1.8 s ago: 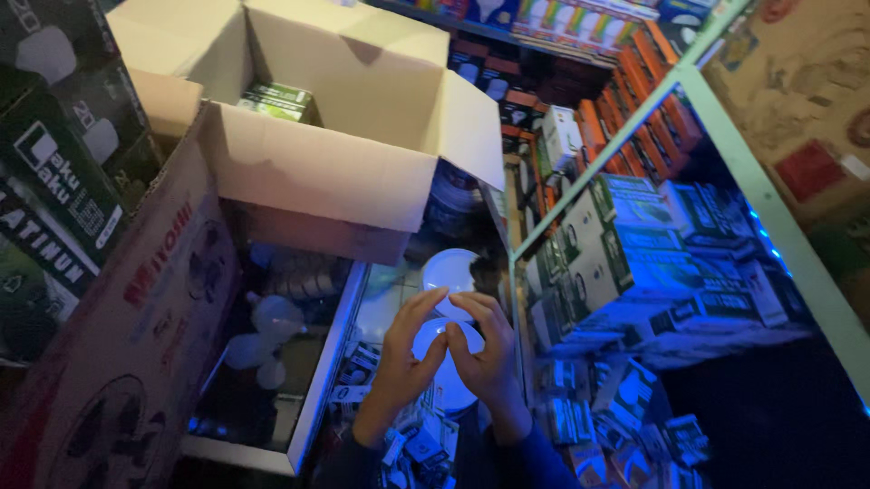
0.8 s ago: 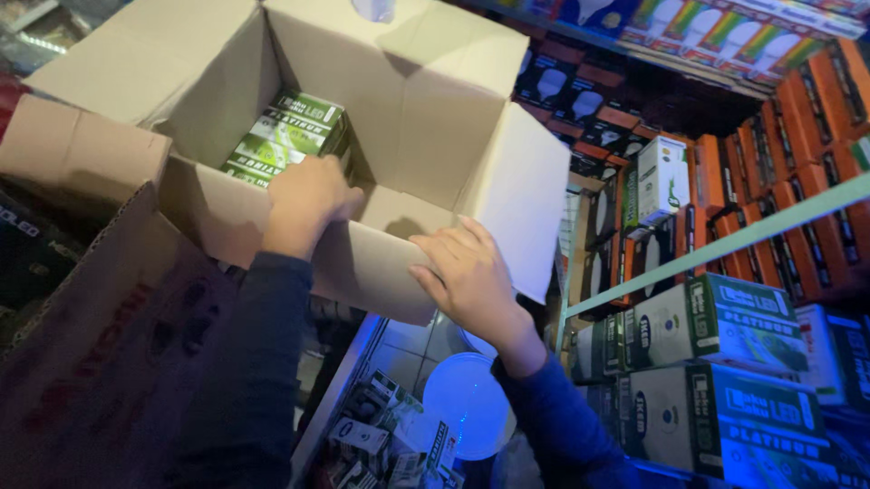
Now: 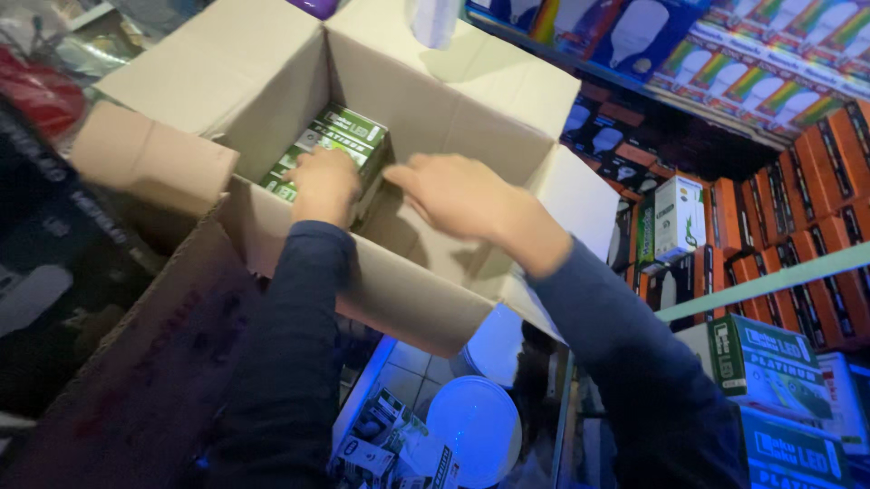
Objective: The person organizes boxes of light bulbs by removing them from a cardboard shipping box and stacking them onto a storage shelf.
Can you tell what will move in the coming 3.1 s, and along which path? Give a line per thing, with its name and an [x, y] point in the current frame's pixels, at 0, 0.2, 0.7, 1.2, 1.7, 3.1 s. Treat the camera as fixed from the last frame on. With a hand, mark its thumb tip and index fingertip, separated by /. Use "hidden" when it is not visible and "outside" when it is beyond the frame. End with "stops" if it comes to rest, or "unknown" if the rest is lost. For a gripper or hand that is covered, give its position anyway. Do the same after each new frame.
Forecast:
large green and white Platinum LED bulb box: [343, 147] [350, 144] [361, 150] [368, 150] [374, 148] [371, 180]
left hand: [344, 183]/[330, 160] [341, 172]/[321, 160] [357, 178]/[326, 161] [360, 179]/[335, 163] [355, 177]/[342, 160] [344, 164]/[324, 150]
right hand: [414, 203]/[395, 179] [391, 177]/[364, 156] [378, 224]/[356, 188] [381, 211]/[360, 170] [396, 199]/[353, 145] [394, 205]/[346, 155]

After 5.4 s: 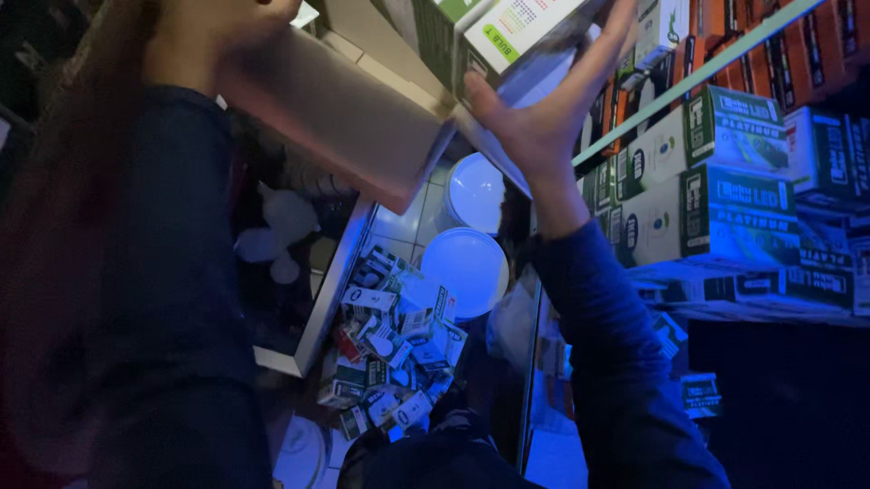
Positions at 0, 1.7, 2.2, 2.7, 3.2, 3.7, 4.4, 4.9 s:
large green and white Platinum LED bulb box: [510, 41] outside outside [797, 375] [648, 324] [580, 307] [794, 336] outside
right hand: [479, 84]/[620, 8] outside outside [709, 458]/[801, 486] [604, 411]/[682, 392] [590, 392]/[581, 357] [751, 487]/[777, 450] [857, 468]/outside

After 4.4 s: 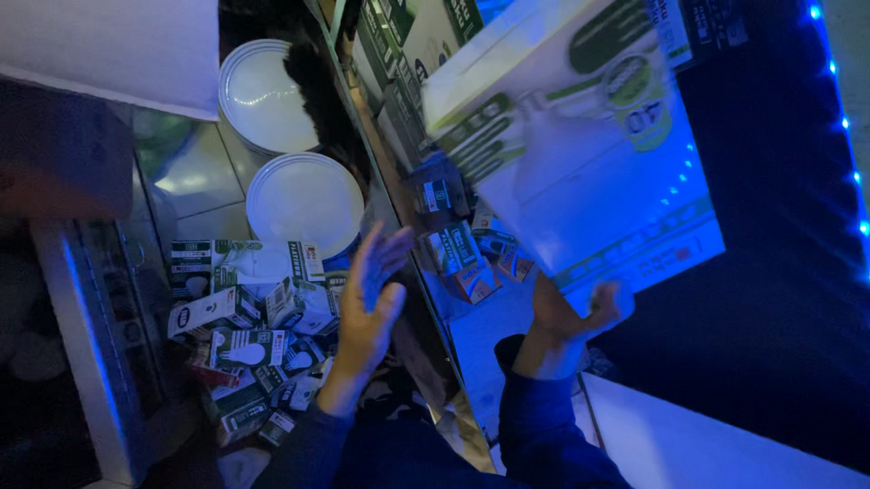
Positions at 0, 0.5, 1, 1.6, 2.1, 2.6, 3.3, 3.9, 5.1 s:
large green and white Platinum LED bulb box: [578, 149] [689, 108] outside outside outside outside stops
left hand: [399, 287]/[380, 221] [402, 271]/[391, 231] [445, 217]/[434, 168] [470, 200]/[463, 148] [465, 210]/[458, 164] [435, 223]/[425, 167] outside outside unknown
right hand: [609, 295]/[618, 242] [676, 236]/[708, 178] [654, 135]/[745, 111] outside outside [521, 64]/[573, 21] unknown

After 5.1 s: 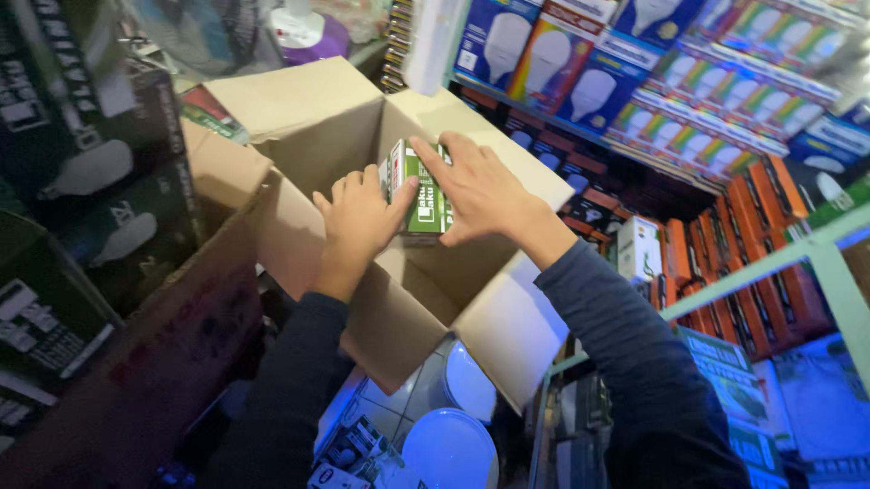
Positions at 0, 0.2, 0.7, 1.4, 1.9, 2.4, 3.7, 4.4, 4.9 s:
large green and white Platinum LED bulb box: [419, 187] [448, 196] [528, 279] outside outside outside outside outside outside
left hand: [412, 184]/[375, 177] [445, 194]/[410, 179] [537, 351]/[463, 262] outside outside outside outside outside outside
right hand: [448, 239]/[418, 137] [472, 250]/[456, 143] [521, 348]/[623, 320] outside outside outside outside outside outside

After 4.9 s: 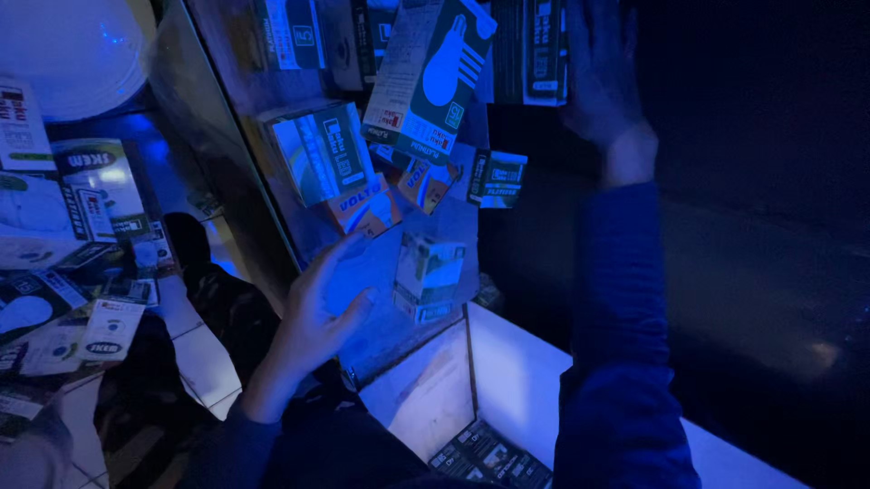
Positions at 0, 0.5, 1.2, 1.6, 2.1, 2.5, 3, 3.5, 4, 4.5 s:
large green and white Platinum LED bulb box: [527, 52] [546, 27] [551, 39] [543, 58] [546, 47] [547, 32] [571, 39] stops
left hand: [371, 293]/[357, 236] [359, 291]/[341, 232] [351, 297]/[336, 236] [354, 296]/[333, 238] [401, 292]/[390, 231] [454, 285]/[444, 220] [459, 300]/[447, 232] outside/[151, 480] outside outside
right hand: [554, 97]/[574, 1] [519, 124]/[576, 79] [528, 93]/[592, 69] [522, 106]/[596, 69] [520, 101]/[601, 56] [515, 94]/[600, 51] [495, 123]/[591, 79] outside/[295, 482] unknown

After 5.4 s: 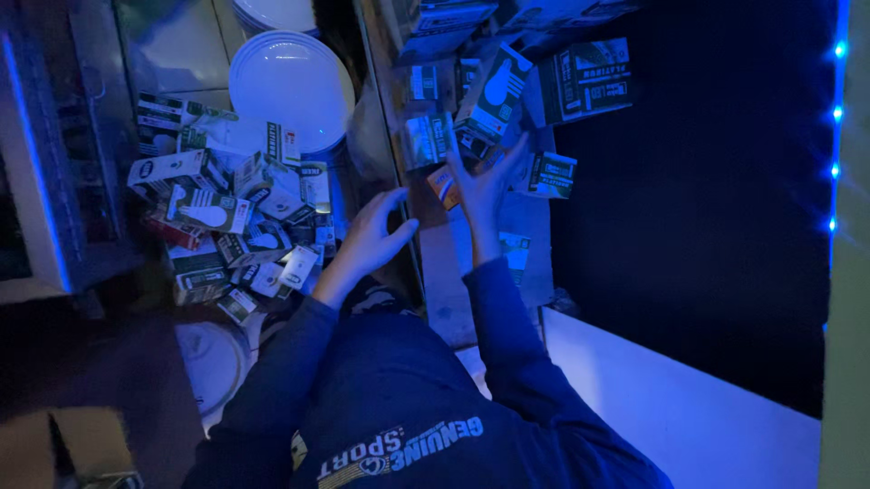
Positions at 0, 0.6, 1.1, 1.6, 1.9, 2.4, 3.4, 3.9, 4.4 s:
medium green and white bulb box: [493, 95] [502, 76] [501, 96] [489, 127] [496, 129] [581, 116] [476, 230] [482, 237] [503, 262]
small orange Volta bulb box: [446, 186] [446, 186] [446, 186] [446, 186] [446, 186] [446, 186] [446, 186] [463, 191] [496, 229]
left hand: [412, 225]/[403, 191] [448, 160]/[408, 106] [457, 153]/[425, 97] [481, 155]/[461, 88] [475, 169]/[446, 97] [454, 172]/[427, 111] [453, 222]/[423, 177] [456, 222]/[438, 178] [484, 255]/[477, 212]
right hand: [451, 157]/[524, 137] [466, 114]/[532, 94] [497, 139]/[538, 110] [486, 168]/[531, 115] [498, 160]/[556, 116] [574, 137]/[639, 111] [463, 239]/[486, 208] [470, 244]/[488, 216] [487, 272]/[518, 246]

